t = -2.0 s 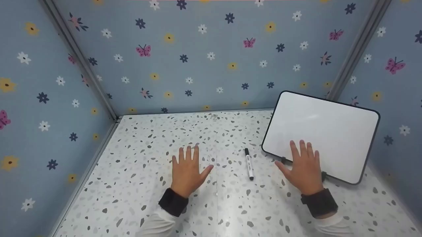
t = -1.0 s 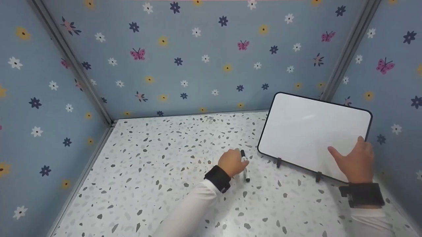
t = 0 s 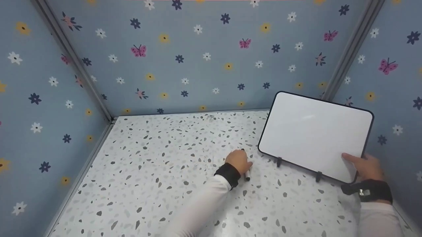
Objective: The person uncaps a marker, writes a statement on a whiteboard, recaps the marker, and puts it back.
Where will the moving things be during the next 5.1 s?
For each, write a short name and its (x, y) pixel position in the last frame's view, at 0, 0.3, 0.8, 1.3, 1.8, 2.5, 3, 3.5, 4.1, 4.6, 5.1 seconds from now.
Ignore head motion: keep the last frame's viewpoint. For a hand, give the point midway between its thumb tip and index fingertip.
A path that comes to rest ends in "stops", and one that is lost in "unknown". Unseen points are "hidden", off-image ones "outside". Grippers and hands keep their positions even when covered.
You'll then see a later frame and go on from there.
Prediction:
black-framed whiteboard: (316, 136) (316, 136) (316, 136) (312, 135) (290, 134) (251, 138) (236, 145) (235, 153) stops
white marker pen: (246, 167) (246, 166) (245, 165) (231, 159) (202, 155) (180, 152) (173, 158) (192, 166) (220, 164) (236, 166) (242, 171)
black marker cap: (243, 151) (242, 151) (244, 151) (232, 147) (203, 142) (183, 140) (180, 147) (200, 157) (228, 153) (244, 156) (249, 154)
left hand: (243, 161) (243, 163) (241, 161) (229, 159) (200, 152) (175, 151) (170, 157) (189, 167) (218, 164) (234, 168) (231, 172)
right hand: (350, 151) (346, 153) (344, 154) (338, 153) (317, 149) (276, 147) (264, 152) (262, 159) (275, 136) (236, 160) (237, 159)

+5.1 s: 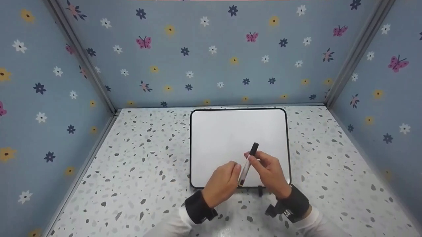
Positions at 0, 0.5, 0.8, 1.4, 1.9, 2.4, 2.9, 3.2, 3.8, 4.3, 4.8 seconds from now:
white marker pen: (247, 166) (256, 162) (253, 172) (248, 184) (248, 188) (247, 190) (247, 191) (246, 192) (253, 191) (263, 181) (268, 179)
black marker cap: (254, 149) (250, 150) (240, 164) (240, 182) (239, 187) (239, 189) (239, 191) (238, 192) (230, 186) (205, 168) (177, 159)
left hand: (235, 166) (226, 152) (231, 158) (231, 184) (229, 187) (230, 188) (229, 190) (229, 191) (221, 185) (200, 169) (172, 160)
right hand: (242, 154) (245, 156) (239, 166) (239, 184) (239, 187) (237, 189) (237, 192) (237, 192) (240, 189) (256, 182) (261, 178)

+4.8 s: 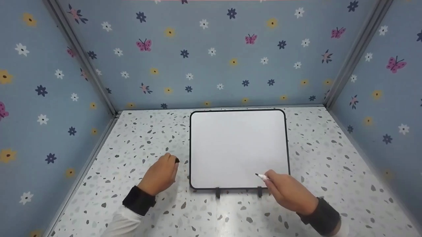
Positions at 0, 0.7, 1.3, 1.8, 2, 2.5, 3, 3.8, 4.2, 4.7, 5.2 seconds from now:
white marker pen: (267, 179) (271, 177) (270, 180) (269, 177) (265, 172) (264, 166) (256, 172) (242, 176) (233, 166) (220, 154) (213, 148)
black marker cap: (177, 160) (166, 170) (167, 172) stops
left hand: (172, 161) (163, 170) (162, 173) (160, 167) (167, 158) (192, 157) (195, 162) (197, 163) (198, 164) stops
right hand: (260, 179) (263, 177) (261, 177) (260, 172) (257, 171) (253, 166) (253, 165) (226, 168) (216, 159) (206, 148) (199, 142)

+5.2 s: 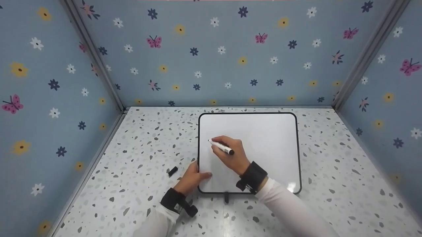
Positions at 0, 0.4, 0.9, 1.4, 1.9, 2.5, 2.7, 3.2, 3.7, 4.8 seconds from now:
white marker pen: (222, 147) (220, 144) (217, 142) (217, 144) (217, 149) (216, 157) (216, 157) (219, 151) (219, 150) (225, 148)
right hand: (208, 140) (207, 139) (205, 138) (206, 139) (205, 146) (205, 153) (205, 153) (207, 146) (208, 146) (213, 143)

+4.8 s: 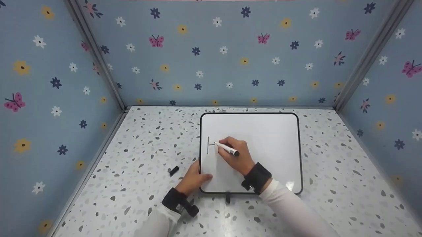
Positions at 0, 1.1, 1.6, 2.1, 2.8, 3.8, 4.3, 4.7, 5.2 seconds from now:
white marker pen: (227, 148) (225, 144) (226, 148) (226, 154) (226, 157) (229, 154) (234, 154) (234, 152) (229, 152)
right hand: (215, 142) (214, 138) (215, 143) (215, 150) (215, 152) (218, 149) (223, 149) (223, 146) (218, 146)

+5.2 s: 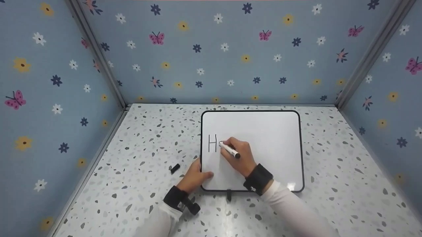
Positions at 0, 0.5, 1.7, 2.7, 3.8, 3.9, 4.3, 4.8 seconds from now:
white marker pen: (230, 150) (230, 155) (236, 156) (239, 140) (239, 149) (239, 150) (240, 154) (243, 154)
right hand: (219, 144) (220, 151) (226, 151) (228, 135) (228, 144) (228, 146) (229, 150) (232, 150)

